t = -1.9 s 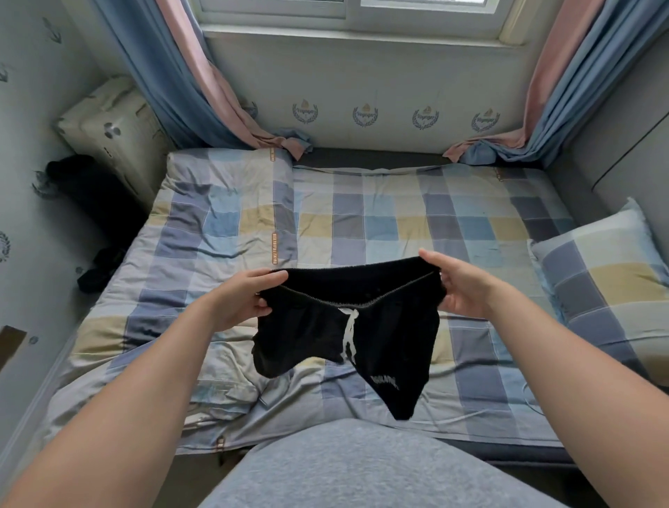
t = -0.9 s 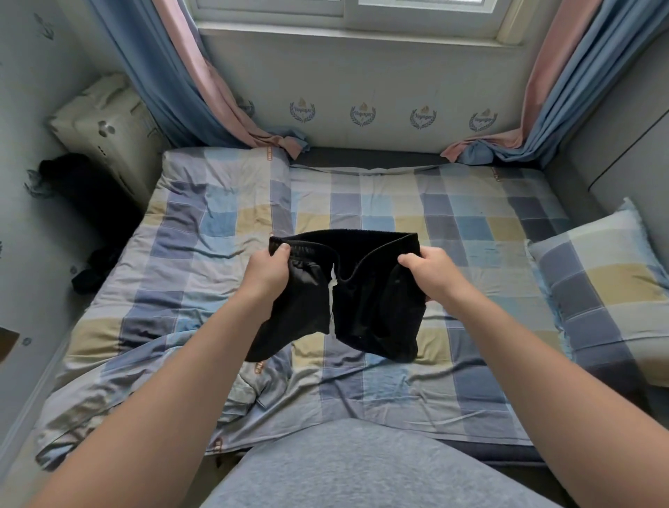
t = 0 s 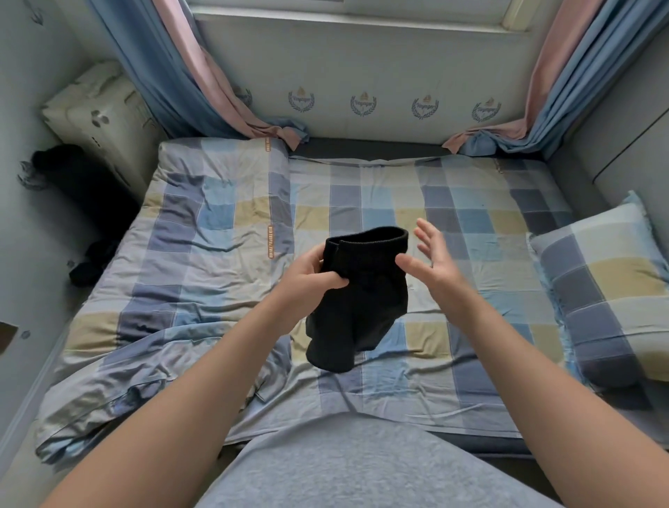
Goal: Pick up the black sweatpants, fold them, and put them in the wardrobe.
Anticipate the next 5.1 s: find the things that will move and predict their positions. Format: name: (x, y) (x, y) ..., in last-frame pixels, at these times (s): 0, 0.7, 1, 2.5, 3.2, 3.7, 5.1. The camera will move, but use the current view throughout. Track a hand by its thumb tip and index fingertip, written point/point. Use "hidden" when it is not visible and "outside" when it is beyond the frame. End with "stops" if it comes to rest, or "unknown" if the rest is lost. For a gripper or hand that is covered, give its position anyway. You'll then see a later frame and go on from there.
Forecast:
black sweatpants (shorts): (358, 299) (355, 315) (351, 260) (321, 381) (324, 382) (308, 406) hidden
left hand: (346, 283)/(356, 255) (333, 281)/(332, 267) (330, 255)/(325, 240) (310, 374)/(306, 371) (307, 376)/(282, 381) (298, 394)/(287, 393) unknown
right hand: (395, 256)/(408, 223) (364, 266)/(362, 263) (370, 243)/(367, 233) (333, 361)/(338, 363) (339, 380)/(368, 382) (325, 400)/(331, 401) unknown

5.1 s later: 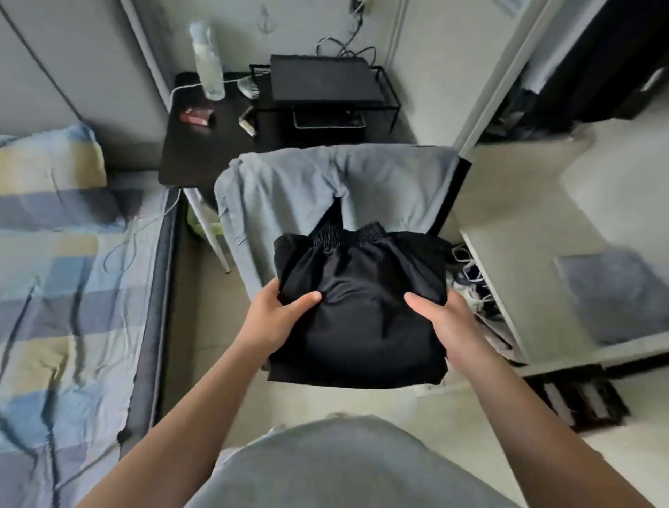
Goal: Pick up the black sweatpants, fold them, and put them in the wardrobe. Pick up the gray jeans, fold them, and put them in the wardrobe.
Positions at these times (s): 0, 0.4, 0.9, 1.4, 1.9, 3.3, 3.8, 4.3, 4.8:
black sweatpants (shorts): (361, 309) (476, 283) (537, 242) (583, 274) (631, 284) (614, 288) stops
left hand: (319, 294)/(308, 284) (452, 250)/(444, 239) (525, 215)/(525, 209) (583, 245)/(587, 243) (619, 256)/(623, 240) (532, 278)/(536, 269) (516, 262)/(527, 250) (467, 244)/(469, 223) (340, 228)/(332, 219)
right hand: (404, 296)/(407, 281) (528, 280)/(534, 273) (579, 247)/(599, 244) (621, 287)/(636, 296) (645, 305)/outside (555, 288)/(572, 299) (539, 277)/(558, 281) (484, 258)/(500, 247) (379, 226)/(386, 208)

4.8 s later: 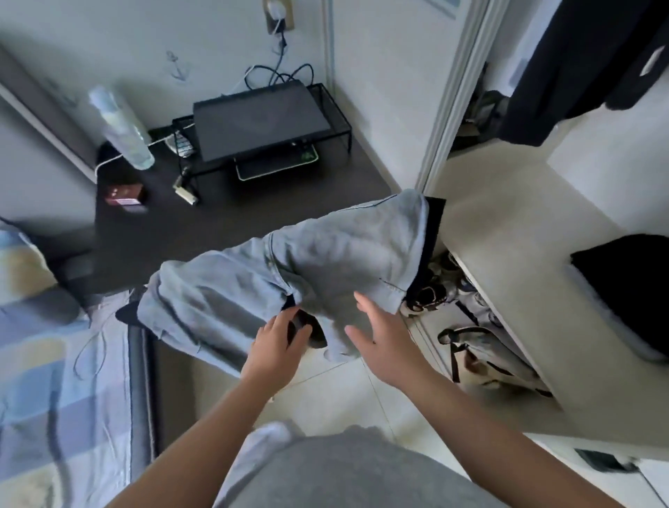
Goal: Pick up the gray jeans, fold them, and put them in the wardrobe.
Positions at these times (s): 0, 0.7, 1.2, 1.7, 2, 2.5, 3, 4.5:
gray jeans: (293, 270) (336, 265) (333, 273) (258, 225) outside outside outside outside
left hand: (305, 326)/(295, 309) (195, 336)/(193, 336) (191, 337)/(191, 344) outside unknown
right hand: (348, 324)/(354, 290) (267, 316)/(277, 332) (190, 311)/(192, 301) outside unknown

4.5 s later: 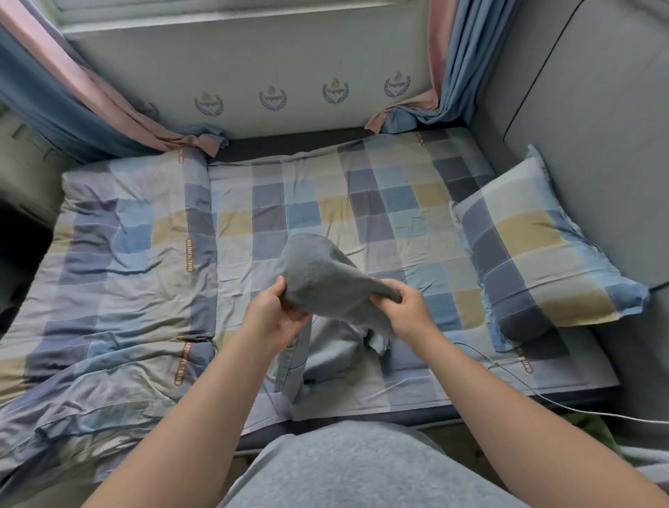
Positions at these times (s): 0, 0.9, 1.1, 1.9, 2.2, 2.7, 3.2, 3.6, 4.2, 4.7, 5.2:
gray jeans: (329, 309) (381, 293) (354, 289) (350, 294) (364, 317) (364, 313) (365, 318) (370, 338) (356, 326) (348, 313) (377, 326)
left hand: (288, 278)/(302, 279) (376, 286)/(379, 297) (352, 261)/(360, 266) (318, 157)/(350, 182) (361, 252)/(366, 244) (349, 281)/(358, 290) (350, 223)/(359, 224) (368, 286)/(360, 275) (340, 302)/(343, 310) (343, 244)/(348, 250) (386, 314)/(376, 279)
right hand: (372, 298)/(367, 291) (426, 156)/(429, 110) (407, 193)/(436, 135) (365, 299)/(361, 300) (384, 249)/(381, 252) (391, 234)/(386, 221) (357, 341)/(361, 320) (394, 268)/(388, 272) (418, 252)/(417, 242) (349, 326)/(358, 271) (406, 259)/(390, 251)

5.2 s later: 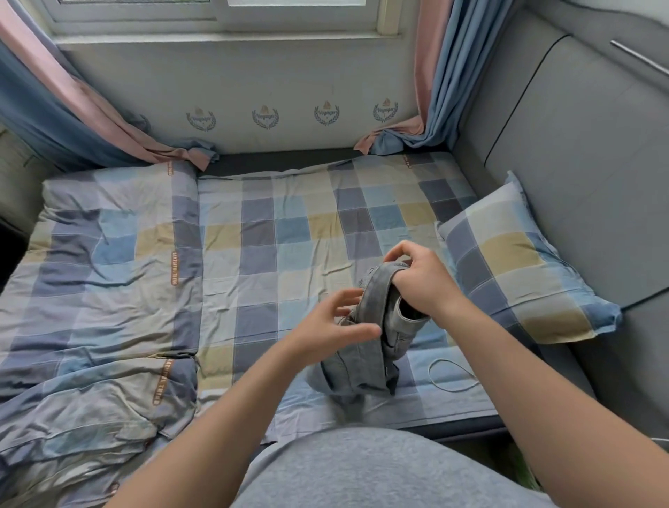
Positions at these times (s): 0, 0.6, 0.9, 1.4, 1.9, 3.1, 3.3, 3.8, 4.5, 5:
gray jeans: (371, 340) (363, 343) (368, 354) (345, 372) (340, 371) (347, 281) (347, 207) outside outside hidden
left hand: (382, 329)/(370, 295) (308, 303)/(318, 295) (282, 338)/(292, 338) (219, 352)/(230, 337) (212, 362)/(214, 348) (221, 198)/(220, 199) (182, 59)/(183, 77) outside outside outside
right hand: (400, 275)/(384, 267) (373, 289)/(392, 308) (396, 281)/(404, 292) (463, 328)/(448, 328) (474, 349)/(463, 325) (471, 188)/(481, 195) (506, 51)/(521, 71) outside outside unknown

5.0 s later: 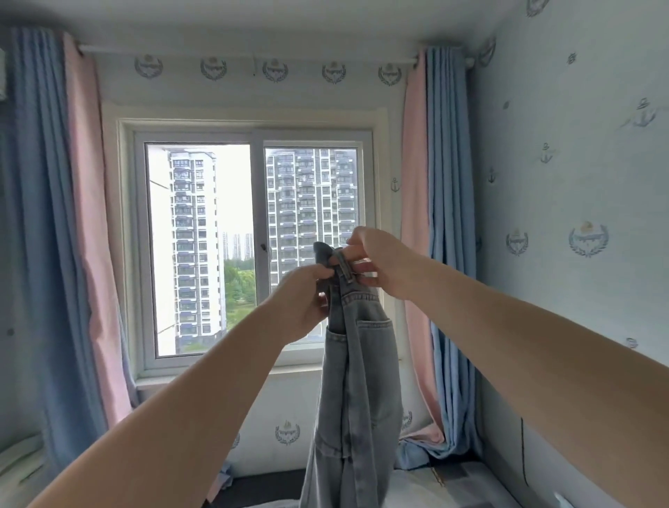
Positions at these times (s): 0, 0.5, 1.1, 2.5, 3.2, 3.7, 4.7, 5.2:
gray jeans: (355, 393) (359, 395) (250, 377) outside outside outside outside outside
left hand: (332, 280)/(341, 271) (306, 285)/(308, 270) (137, 231)/(142, 229) outside outside outside outside unknown
right hand: (348, 245)/(338, 251) (362, 244)/(391, 232) (239, 256)/(248, 261) outside outside outside outside outside

